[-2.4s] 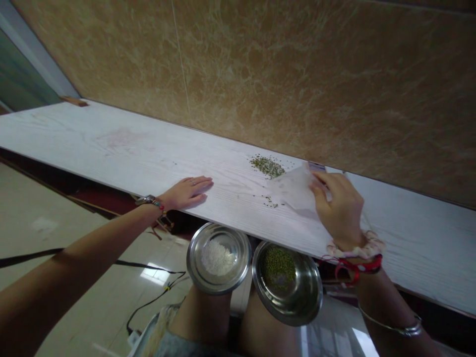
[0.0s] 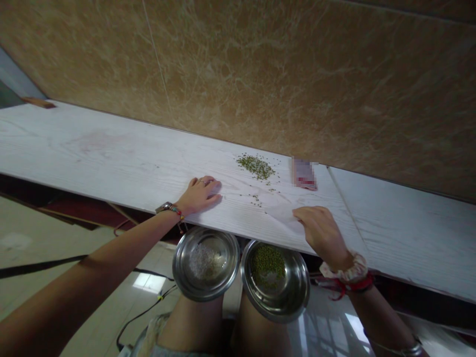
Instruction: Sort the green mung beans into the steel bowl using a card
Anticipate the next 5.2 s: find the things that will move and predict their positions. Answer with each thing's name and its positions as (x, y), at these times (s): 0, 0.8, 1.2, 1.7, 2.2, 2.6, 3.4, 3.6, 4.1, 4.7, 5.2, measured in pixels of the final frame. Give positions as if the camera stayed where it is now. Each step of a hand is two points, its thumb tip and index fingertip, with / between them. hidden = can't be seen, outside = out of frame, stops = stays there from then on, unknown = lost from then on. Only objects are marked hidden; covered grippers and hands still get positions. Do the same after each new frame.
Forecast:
translucent white card: (282, 213) (288, 224) (285, 218) (284, 218) (286, 215) (289, 215) (284, 219) (283, 213) (275, 217) (271, 216) (270, 214)
left hand: (219, 195)/(220, 187) (219, 195)/(219, 187) (218, 195)/(219, 187) (218, 195)/(219, 186) (218, 195)/(219, 187) (218, 195)/(219, 187) (222, 207)/(228, 197) stops
right hand: (304, 219)/(288, 216) (312, 227)/(298, 225) (307, 221)/(295, 219) (306, 222)/(293, 219) (305, 218)/(295, 215) (307, 217)/(297, 215) (304, 220)/(292, 219) (299, 215)/(288, 212) (294, 219)/(279, 216) (288, 217)/(275, 215) (284, 213)/(272, 211)

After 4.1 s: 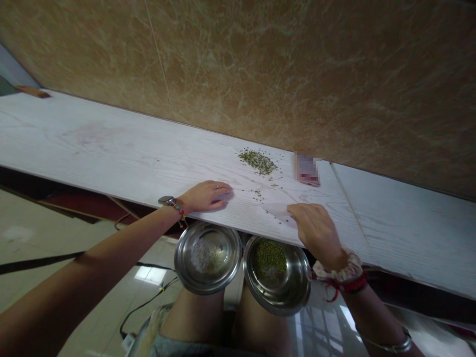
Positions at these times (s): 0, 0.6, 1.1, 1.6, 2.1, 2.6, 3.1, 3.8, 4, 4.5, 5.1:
translucent white card: (278, 212) (275, 211) (273, 210) (272, 211) (270, 214) (266, 202) (272, 210) (260, 214) (266, 218) (268, 217) (302, 211)
small scatter of green mung beans: (263, 202) (261, 203) (261, 202) (261, 202) (259, 204) (262, 209) (263, 210) (265, 211) (269, 217) (273, 220) (275, 222)
left hand: (225, 202)/(232, 195) (224, 202)/(231, 195) (224, 201)/(230, 195) (224, 201)/(230, 195) (224, 201)/(230, 194) (224, 200)/(230, 194) (224, 201)/(230, 195) (224, 200)/(230, 194) (224, 200)/(230, 194) (224, 200)/(231, 194) (226, 206)/(233, 206)
right hand: (297, 215)/(283, 211) (292, 213)/(278, 211) (288, 208)/(275, 207) (285, 208)/(274, 206) (289, 214)/(276, 213) (279, 200)/(269, 199) (290, 208)/(274, 207) (277, 212)/(264, 212) (284, 217)/(270, 216) (289, 216)/(276, 217) (317, 216)/(307, 212)

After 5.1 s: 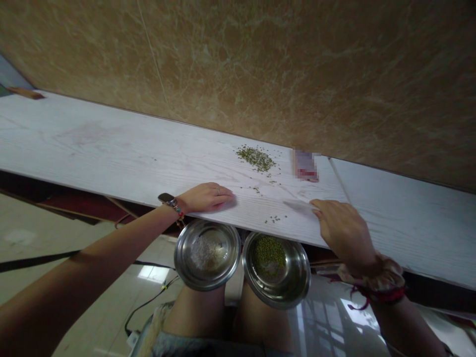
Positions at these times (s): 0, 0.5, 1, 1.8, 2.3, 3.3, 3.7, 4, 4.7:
translucent white card: (300, 206) (276, 226) (290, 205) (268, 190) (275, 204) (278, 215) (287, 215) (281, 217) (280, 214)
small scatter of green mung beans: (274, 218) (273, 228) (257, 189) (254, 188) (257, 194) (256, 199) (261, 207) (261, 209) (261, 217)
left hand: (225, 204)/(232, 203) (226, 207)/(234, 203) (227, 203)/(238, 185) (227, 200)/(233, 188) stops
right hand: (315, 211)/(305, 207) (293, 231)/(282, 227) (306, 209)/(295, 205) (280, 189)/(271, 189) (296, 207)/(281, 206) (300, 226)/(282, 220) (309, 222)/(292, 217) (305, 224)/(289, 221) (301, 219)/(286, 215)

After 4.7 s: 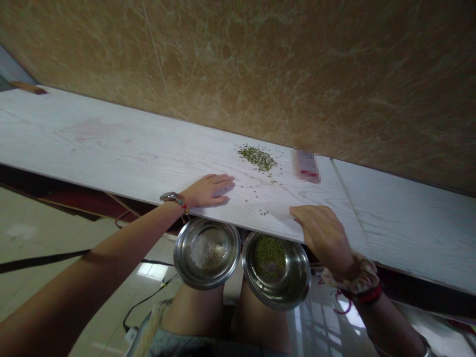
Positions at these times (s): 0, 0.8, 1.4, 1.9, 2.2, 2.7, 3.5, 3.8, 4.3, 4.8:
translucent white card: (281, 214) (289, 223) (288, 221) (288, 224) (287, 223) (284, 222) (284, 210) (277, 215) (275, 208) (282, 202)
right hand: (303, 220)/(287, 216) (315, 229)/(300, 226) (315, 233)/(299, 229) (315, 234)/(295, 226) (309, 229)/(293, 223) (306, 230)/(289, 222) (301, 214)/(289, 210) (296, 218)/(281, 214) (293, 212)/(282, 209) (296, 203)/(285, 200)

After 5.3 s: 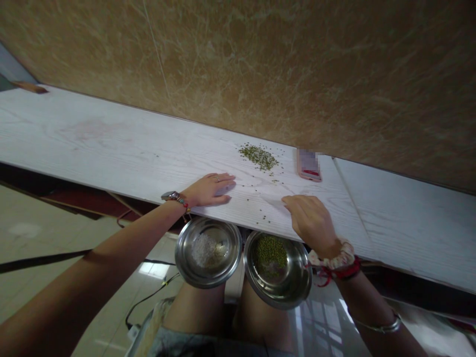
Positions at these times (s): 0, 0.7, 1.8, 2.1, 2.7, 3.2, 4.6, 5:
translucent white card: (274, 202) (275, 189) (282, 203) (277, 215) (274, 207) (266, 211) (285, 227) (286, 235)
small scatter of green mung beans: (263, 216) (263, 216) (263, 216) (263, 216) (263, 216) (263, 216) (268, 225) (271, 238)
right hand: (291, 205)/(278, 203) (285, 188)/(277, 187) (299, 205)/(286, 202) (298, 217)/(284, 213) (290, 206)/(279, 204) (282, 208)/(270, 209) (306, 231)/(291, 230) (313, 243)/(294, 242)

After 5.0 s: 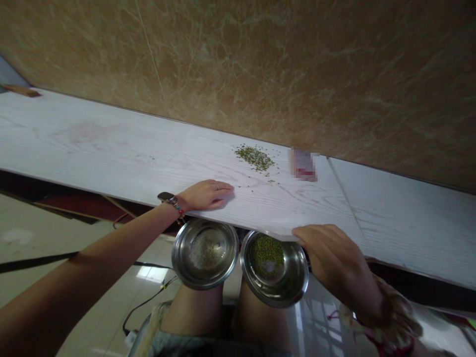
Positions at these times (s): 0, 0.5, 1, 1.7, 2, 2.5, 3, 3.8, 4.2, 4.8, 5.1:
translucent white card: (280, 234) (258, 212) (270, 193) (267, 195) (265, 196) (269, 195) (271, 203) (266, 204) (277, 226) (279, 210) (257, 203)
left hand: (224, 201)/(232, 197) (224, 198)/(229, 185) stops
right hand: (306, 241)/(288, 241) (276, 216)/(261, 213) (285, 196)/(277, 195) (281, 196)/(273, 195) (278, 197)/(269, 195) (285, 197)/(274, 196) (286, 203)/(276, 202) (281, 203)/(268, 202) (296, 226)/(280, 226) (295, 212)/(285, 210) (271, 207)/(261, 205)

